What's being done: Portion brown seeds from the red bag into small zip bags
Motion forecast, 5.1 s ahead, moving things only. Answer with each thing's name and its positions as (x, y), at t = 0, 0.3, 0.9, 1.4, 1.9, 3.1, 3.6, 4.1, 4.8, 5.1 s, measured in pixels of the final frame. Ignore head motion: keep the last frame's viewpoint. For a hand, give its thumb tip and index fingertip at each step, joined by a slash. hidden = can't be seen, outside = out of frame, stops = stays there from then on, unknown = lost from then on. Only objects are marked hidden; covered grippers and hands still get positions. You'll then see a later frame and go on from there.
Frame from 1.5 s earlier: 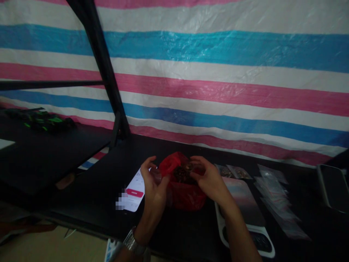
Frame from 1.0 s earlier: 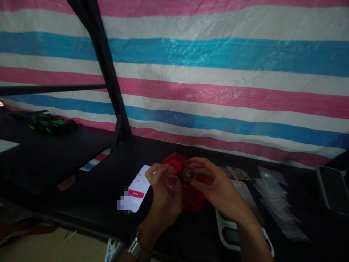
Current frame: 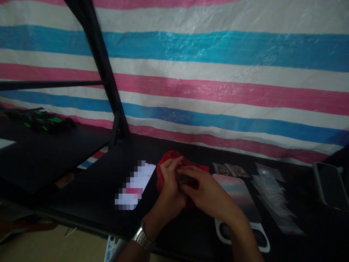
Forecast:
small clear zip bag: (179, 182) (182, 180) (185, 175) (189, 178) (180, 165) hidden (163, 200) (168, 201) (163, 195) (161, 195)
small clear plastic scoop cup: (187, 179) (188, 172) (191, 170) (195, 172) (203, 157) (189, 188) (182, 190) (179, 190) (181, 185) (186, 181)
left hand: (184, 184)/(182, 159) (188, 181)/(180, 157) (189, 177)/(188, 164) (195, 182)/(193, 164) (186, 165)/(185, 159) unknown
right hand: (183, 187)/(171, 173) (189, 177)/(179, 165) (198, 169)/(187, 161) (201, 175)/(187, 164) (205, 161)/(201, 146) (199, 196)/(180, 189) (187, 195)/(173, 189) (186, 196)/(174, 193) (187, 190)/(174, 187) (185, 184)/(177, 178)

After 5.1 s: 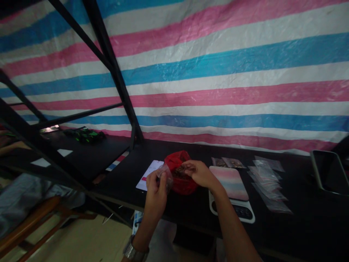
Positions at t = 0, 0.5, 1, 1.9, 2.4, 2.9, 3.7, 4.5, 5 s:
small clear zip bag: (165, 178) (181, 160) (184, 166) (169, 164) (166, 168) (160, 163) (174, 166) (165, 177) (165, 173)
small clear plastic scoop cup: (185, 171) (200, 151) (188, 162) (187, 170) (182, 172) (179, 167) (174, 160) (185, 175) (180, 171)
left hand: (164, 171)/(163, 169) (186, 160)/(183, 152) (189, 168)/(190, 159) (172, 162)/(169, 162) (168, 169)/(167, 166) (167, 158)/(164, 159) (176, 165)/(176, 160) (170, 173)/(171, 173) (170, 168)/(171, 171)
right hand: (185, 173)/(178, 168) (198, 156)/(195, 149) (193, 166)/(179, 159) (194, 171)/(182, 166) (185, 175)/(175, 172) (180, 170)/(174, 163) (179, 162)/(166, 159) (191, 179)/(179, 176) (184, 177)/(173, 170)

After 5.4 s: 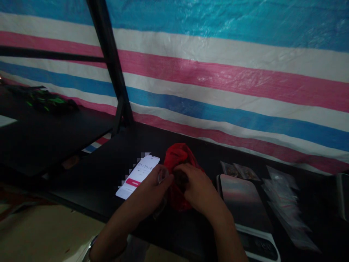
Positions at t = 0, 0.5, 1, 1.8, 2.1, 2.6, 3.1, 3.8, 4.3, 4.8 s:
small clear zip bag: (162, 180) (161, 172) (174, 176) (175, 176) (173, 175) (161, 168) (167, 172) (164, 170) (172, 172) (175, 175)
small clear plastic scoop cup: (182, 178) (184, 168) (181, 172) (181, 172) (182, 168) (191, 171) (181, 172) (187, 178) (192, 166) (183, 170)
left hand: (173, 173)/(170, 176) (170, 170)/(169, 170) (180, 175)/(184, 165) (182, 176)/(184, 168) (183, 173)/(182, 166) (171, 162)/(164, 159) (171, 176)/(170, 170) (175, 173)/(171, 166) (182, 171)/(177, 168) (185, 174)/(184, 167)
right hand: (188, 186)/(172, 173) (188, 174)/(182, 160) (187, 178)/(168, 166) (188, 176)/(171, 169) (188, 172)/(174, 164) (195, 174)/(186, 163) (187, 179)/(172, 169) (192, 184)/(181, 172) (195, 173)/(191, 159) (189, 174)/(171, 164)

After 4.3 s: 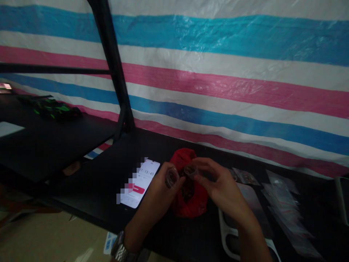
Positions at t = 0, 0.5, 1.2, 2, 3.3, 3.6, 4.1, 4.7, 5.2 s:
small clear zip bag: (172, 177) (174, 179) (167, 173) (222, 183) (259, 207) (259, 207) (259, 207) (259, 207) (230, 191)
small clear plastic scoop cup: (191, 171) (182, 175) (186, 178) hidden (192, 179) stops
left hand: (182, 176)/(177, 173) (184, 179)/(183, 172) (175, 174)/(167, 164) (209, 173)/(206, 169) (261, 241)/(276, 248) (253, 241)/(267, 250) (233, 221)/(245, 227) (230, 201)/(236, 202) (217, 184)/(214, 174)
right hand: (194, 177)/(189, 163) (187, 179)/(170, 169) (179, 181)/(175, 175) (224, 175)/(221, 173) (267, 181)/(257, 180) (270, 179)/(258, 179) (271, 182)/(259, 180) (259, 186)/(254, 178) (229, 173)/(228, 164)

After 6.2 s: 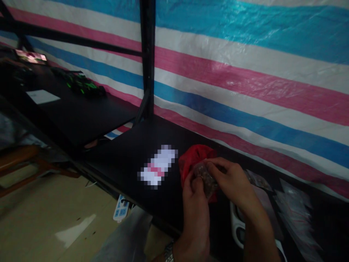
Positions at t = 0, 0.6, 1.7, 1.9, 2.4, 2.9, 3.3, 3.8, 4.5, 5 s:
small clear zip bag: (204, 178) (205, 185) (207, 181) (205, 179) (224, 170) (261, 201) (258, 202) (260, 202) (235, 186) (184, 176)
left hand: (200, 174)/(199, 167) (198, 180)/(202, 174) (203, 179)/(202, 172) (202, 175)/(197, 169) (216, 176)/(217, 159) (224, 185)/(221, 175) (235, 202)/(239, 199) (236, 200)/(243, 198) (260, 201)/(240, 177) (194, 174)/(189, 174)
right hand: (206, 162)/(200, 163) (207, 169)/(198, 171) (213, 168)/(202, 168) (214, 166)/(204, 167) (241, 166)/(233, 165) (279, 190)/(271, 194) (285, 188)/(273, 188) (272, 187)/(264, 186) (246, 188)/(240, 178) (204, 176)/(202, 165)

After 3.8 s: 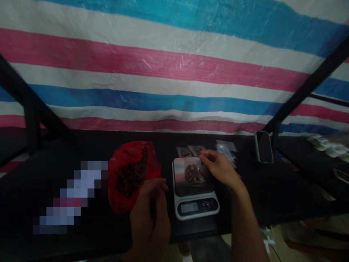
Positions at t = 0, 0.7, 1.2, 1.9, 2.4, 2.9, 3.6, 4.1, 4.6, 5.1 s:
small clear zip bag: (194, 172) (144, 179) (94, 196) (109, 187) (96, 187) (119, 181) (109, 181) (105, 183) (95, 182) (114, 182)
small clear plastic scoop cup: (140, 170) (143, 170) (145, 170) (143, 171) (139, 173) (131, 170) (142, 159) (145, 166) (136, 169) (113, 175)
left hand: (158, 189)/(164, 182) (171, 179)/(159, 163) (103, 188)/(97, 192) (112, 188)/(109, 189) (106, 182)/(104, 183) (123, 178)/(122, 169) (116, 175)/(115, 171) (111, 177)/(109, 176) (102, 173)/(104, 173) (118, 175)/(121, 170)
right hand: (198, 155)/(196, 156) (137, 180)/(125, 174) (141, 177)/(136, 167) (147, 173)/(132, 168) (137, 179)/(121, 172) (130, 177)/(111, 167) (142, 165)/(124, 159) (148, 170)/(137, 164) (134, 174)/(124, 168) (122, 174)/(88, 178)

